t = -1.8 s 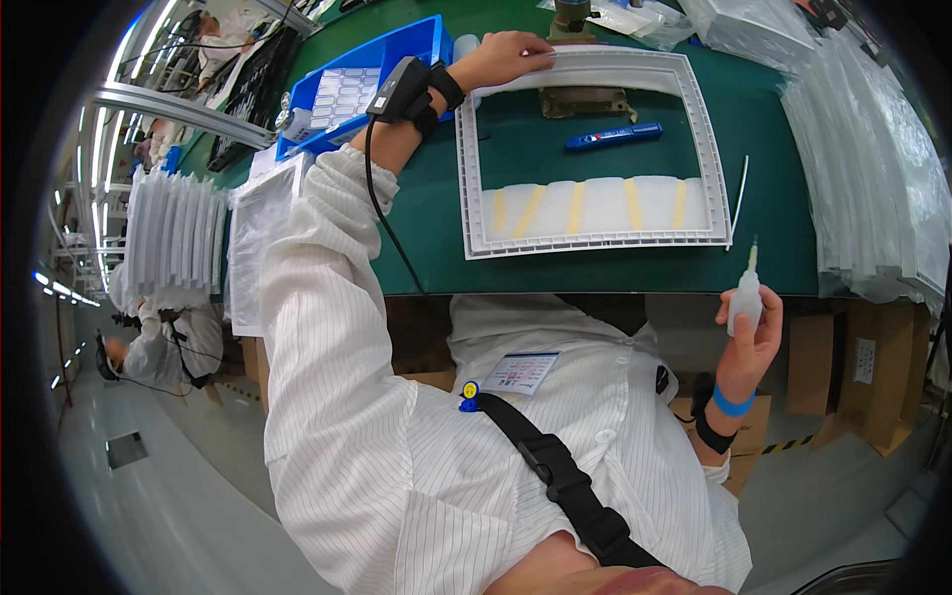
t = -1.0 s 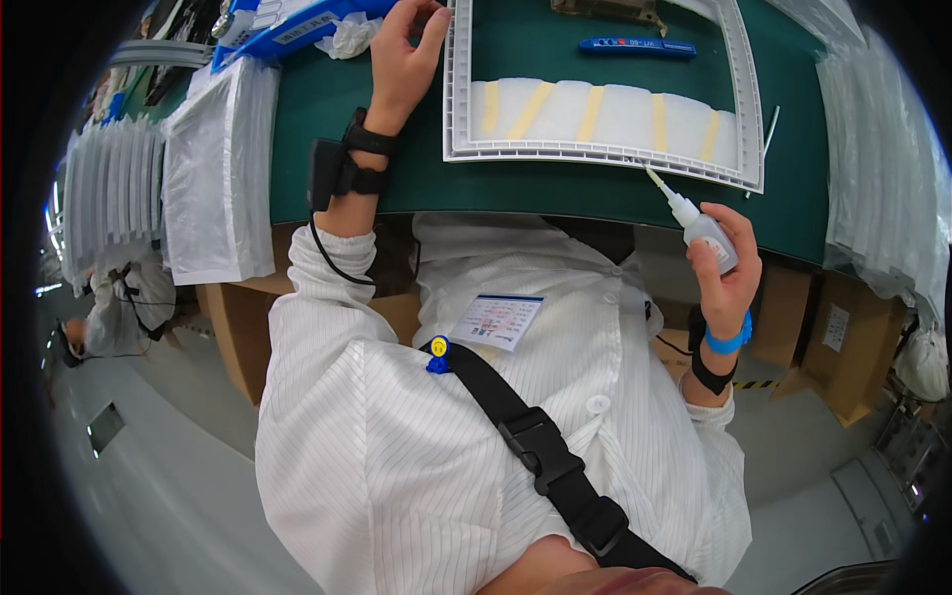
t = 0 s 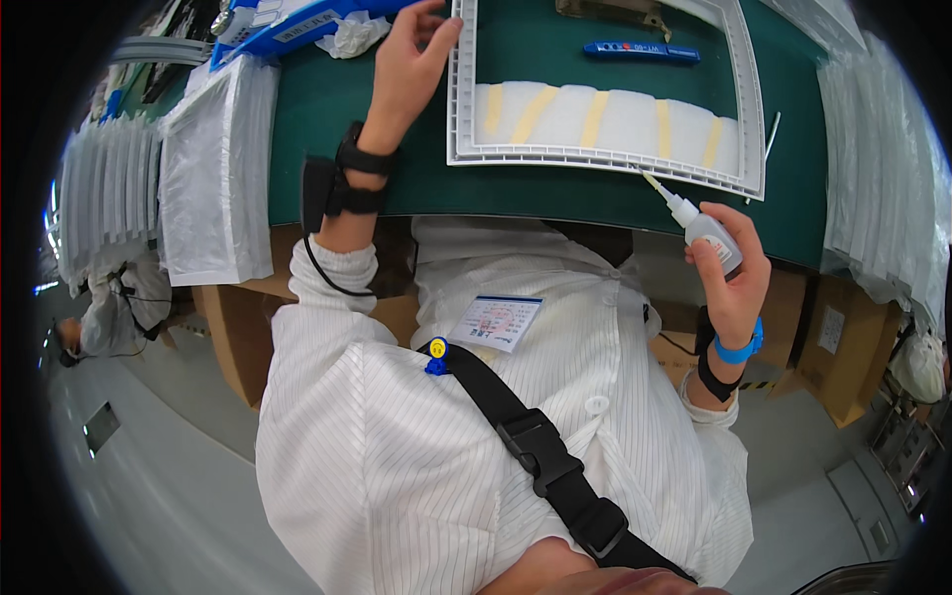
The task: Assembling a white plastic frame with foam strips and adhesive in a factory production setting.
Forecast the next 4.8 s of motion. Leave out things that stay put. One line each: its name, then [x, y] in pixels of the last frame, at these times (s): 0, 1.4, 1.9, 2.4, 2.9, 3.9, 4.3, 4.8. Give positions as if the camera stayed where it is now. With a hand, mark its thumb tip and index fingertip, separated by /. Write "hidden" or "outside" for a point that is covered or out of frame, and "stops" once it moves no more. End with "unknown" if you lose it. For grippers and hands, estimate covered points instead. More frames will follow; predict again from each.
white plastic frame: [605, 74] [584, 88] [590, 79] [591, 90] [593, 86] [585, 79] [545, 115] [573, 98]
small glue bottle: [708, 238] [769, 278] [704, 251] [701, 267] [702, 266] [738, 263] [754, 276] [758, 283]
left hand: [461, 25]/[453, 8] outside outside outside outside [470, 49]/[448, 46] [433, 14]/[424, 6] outside
right hand: [699, 243]/[708, 214] [770, 291]/[778, 256] [698, 259]/[709, 225] [692, 268]/[700, 235] [688, 265]/[699, 232] [740, 277]/[745, 235] [757, 293]/[763, 250] [761, 302]/[768, 260]

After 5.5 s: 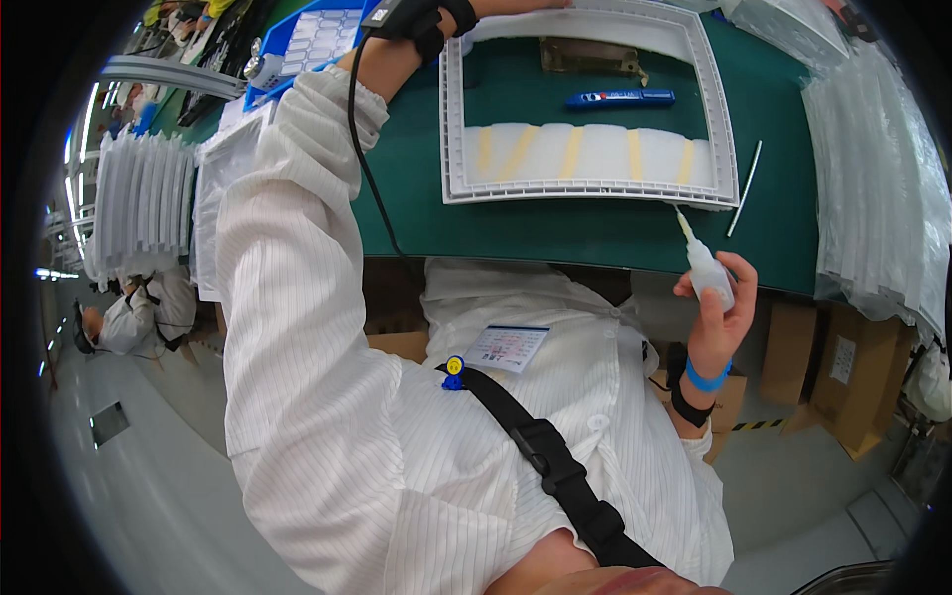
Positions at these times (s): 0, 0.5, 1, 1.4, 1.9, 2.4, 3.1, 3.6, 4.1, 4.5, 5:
small glue bottle: [708, 275] [688, 261] [685, 257] [687, 258] [695, 256] [812, 208] [827, 202] [830, 199] [806, 200] stops
clear plastic bag: hidden hidden hidden hidden hidden hidden [282, 381] [282, 381] [312, 366] [260, 369] [496, 227]
left hand: [566, 2]/outside [571, 2]/outside [572, 1]/outside [573, 1]/outside outside [429, 46]/[440, 33] [412, 73]/[414, 54] [285, 354]/[283, 348] [349, 349]/[349, 347] [396, 327]/[390, 315] [525, 317]/[539, 276]
right hand: [707, 287]/[721, 252] [680, 264]/[692, 233] [674, 253]/[688, 227] [675, 253]/[691, 227] [687, 269]/[699, 236] [808, 210]/[818, 198] [820, 197]/[828, 197] [822, 193]/[843, 195] [835, 253]/[854, 236] [492, 303]/[477, 258] [611, 215]/[606, 204]

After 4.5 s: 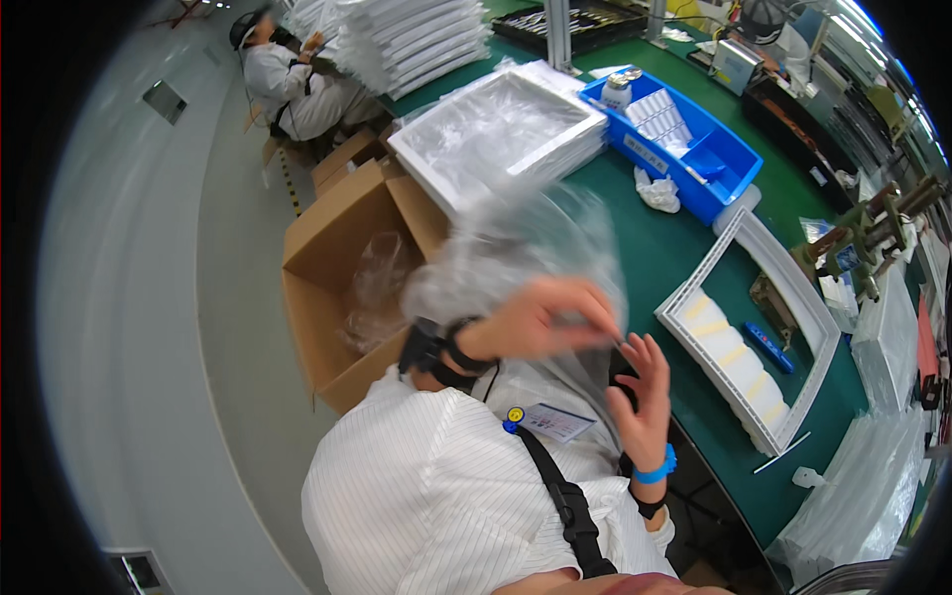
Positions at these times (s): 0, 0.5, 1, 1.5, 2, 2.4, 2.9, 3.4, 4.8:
white plastic frame: [754, 324] [754, 324] [754, 324] [754, 324] [754, 324] [754, 324] [754, 324] [753, 340] [695, 401]
clear plastic bag: [521, 260] [678, 350] [695, 387] [688, 370] [705, 405] [672, 436] [694, 307] [615, 280] [719, 212]
left hand: [591, 344]/[604, 335] [646, 413]/[678, 397] [672, 354]/[677, 348] [628, 247]/[625, 266] [629, 355]/[650, 345] [644, 376]/[700, 324] [549, 215]/[559, 210] [476, 182]/[468, 165] [704, 201]/[713, 213]
right hand: [621, 388]/[641, 355] [721, 400]/[722, 393] [744, 423]/[742, 405] [771, 444]/[783, 428] [772, 478]/[775, 474] [749, 499]/[741, 511] [751, 440]/[729, 418] [737, 398]/[702, 394] [753, 478]/[732, 474]

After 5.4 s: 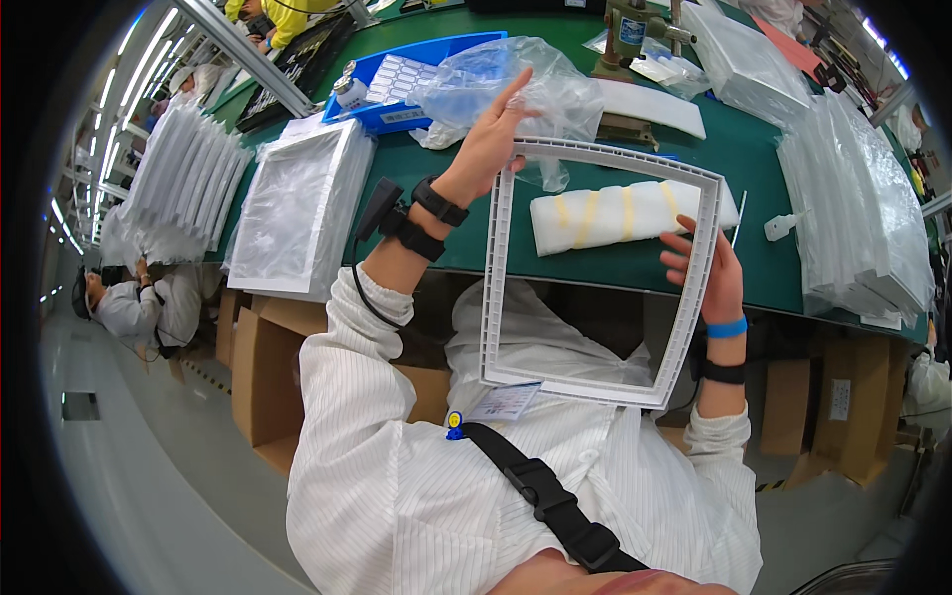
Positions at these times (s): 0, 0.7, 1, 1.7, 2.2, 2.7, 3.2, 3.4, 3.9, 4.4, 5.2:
white plastic frame: [601, 272] [618, 281] [617, 277] [614, 268] [608, 267] [603, 267] [602, 267] [599, 266] [599, 263] [607, 264] [623, 276]
clear plastic bag: [513, 97] [568, 108] [620, 124] [621, 125] [632, 131] [632, 133] [631, 133] [629, 132] [621, 166] [620, 188] [636, 228]
left hand: [519, 100]/[531, 77] [559, 94]/[574, 77] [563, 120]/[570, 105] [536, 153]/[547, 134] [539, 173]/[549, 154] [540, 177]/[546, 151] [553, 182]/[561, 157] [556, 182]/[560, 170] [535, 234]/[539, 228] [500, 162]/[517, 161] [500, 338]/[511, 314]
right hand: [722, 229]/[680, 216] [655, 130]/[661, 128] [719, 154]/[712, 145] [730, 195]/[725, 186] [738, 214]/[732, 202] [740, 218]/[733, 206] [741, 210]/[733, 200] [744, 210]/[735, 200] [721, 248]/[711, 243] [715, 249]/[709, 242] [675, 352]/[675, 337]

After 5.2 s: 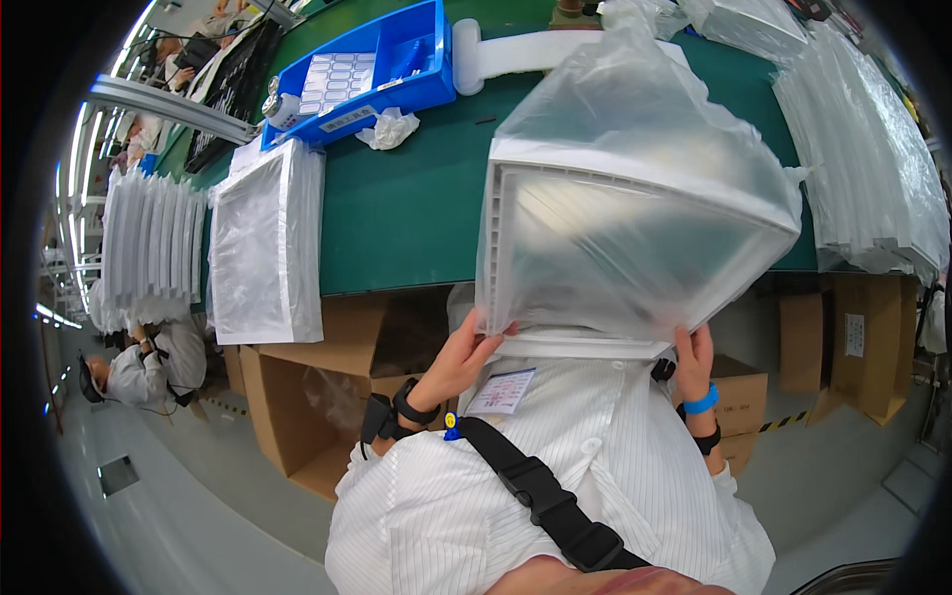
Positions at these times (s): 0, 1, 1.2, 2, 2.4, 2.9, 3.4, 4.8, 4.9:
white plastic frame: [617, 250] [597, 230] [667, 182] [912, 160] [901, 151] [892, 150] [881, 144] stops
clear plastic bag: [625, 193] [594, 222] [665, 180] [912, 160] [901, 151] [892, 150] [881, 144] stops
left hand: [497, 339]/[504, 311] [505, 349]/[507, 333] [552, 328]/[555, 309] [579, 301]/[585, 301] [585, 302]/[595, 302] [591, 309]/[602, 308] [536, 315]/[543, 319] [449, 361]/[458, 365] [424, 339]/[433, 338]
right hand: [681, 323]/[679, 306] [685, 335]/[682, 324] [771, 320]/[762, 308] unknown

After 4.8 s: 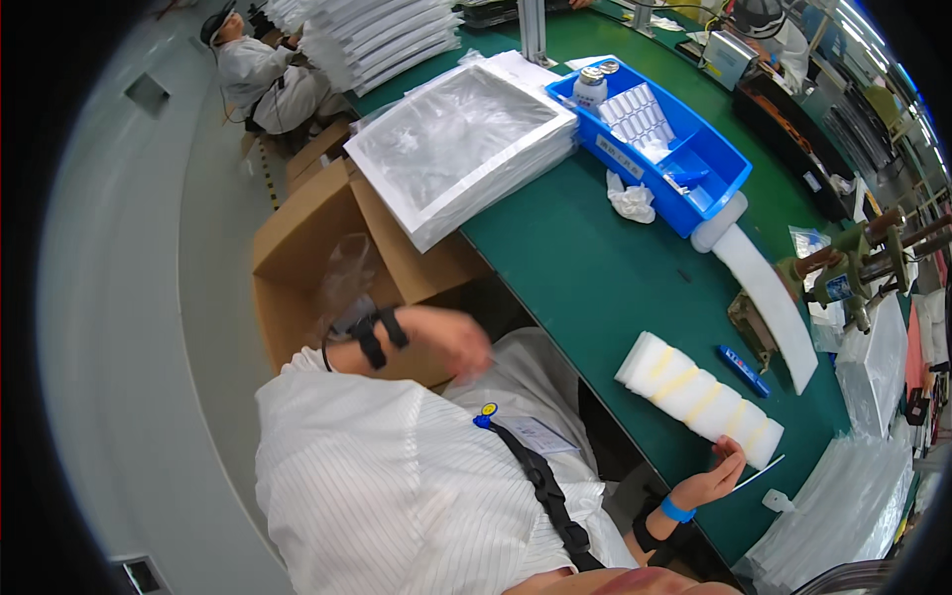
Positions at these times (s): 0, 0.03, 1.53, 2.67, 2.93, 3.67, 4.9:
white plastic frame: [457, 144] [457, 144] [731, 305] [681, 197] [727, 203] [781, 340] [762, 393]
clear plastic bag: [457, 144] [457, 144] [746, 321] [823, 446] [782, 384] [727, 362] [373, 273]
left hand: [477, 365]/[477, 373] [485, 337]/[489, 341] [591, 370]/[607, 373] [484, 235]/[480, 230] [528, 245]/[530, 244] [631, 365]/[683, 321] [349, 295]/[347, 298]
right hand: [736, 455]/[722, 440] [737, 456]/[724, 440] [771, 456]/[794, 444] [807, 548]/[822, 547] [754, 466]/[778, 445] [741, 457]/[784, 445] [807, 498]/[798, 492]

